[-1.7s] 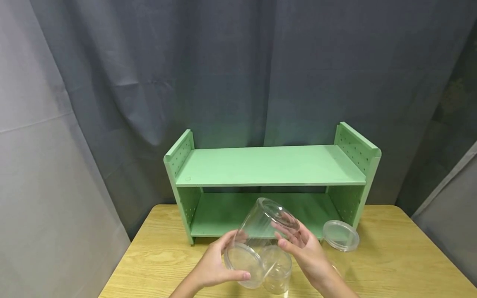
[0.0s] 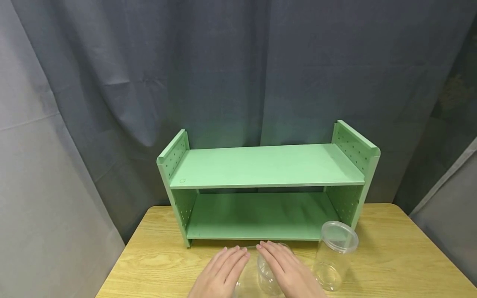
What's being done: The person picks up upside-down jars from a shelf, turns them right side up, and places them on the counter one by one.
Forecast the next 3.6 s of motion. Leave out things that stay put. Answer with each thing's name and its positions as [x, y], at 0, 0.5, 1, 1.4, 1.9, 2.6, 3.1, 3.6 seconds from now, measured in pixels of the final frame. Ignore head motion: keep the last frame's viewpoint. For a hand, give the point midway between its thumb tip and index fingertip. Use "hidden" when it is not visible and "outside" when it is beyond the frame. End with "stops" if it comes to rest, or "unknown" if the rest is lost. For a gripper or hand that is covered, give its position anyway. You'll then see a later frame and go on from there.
large clear plastic jar with lid: [252, 274] [252, 274] [248, 265] [252, 253] [233, 254] [222, 257] stops
left hand: [257, 274] [245, 265] [240, 252] [245, 242] [237, 240] [226, 243] stops
right hand: [265, 269] [270, 269] [266, 263] [268, 258] [305, 243] [366, 205] [367, 196] [367, 194]

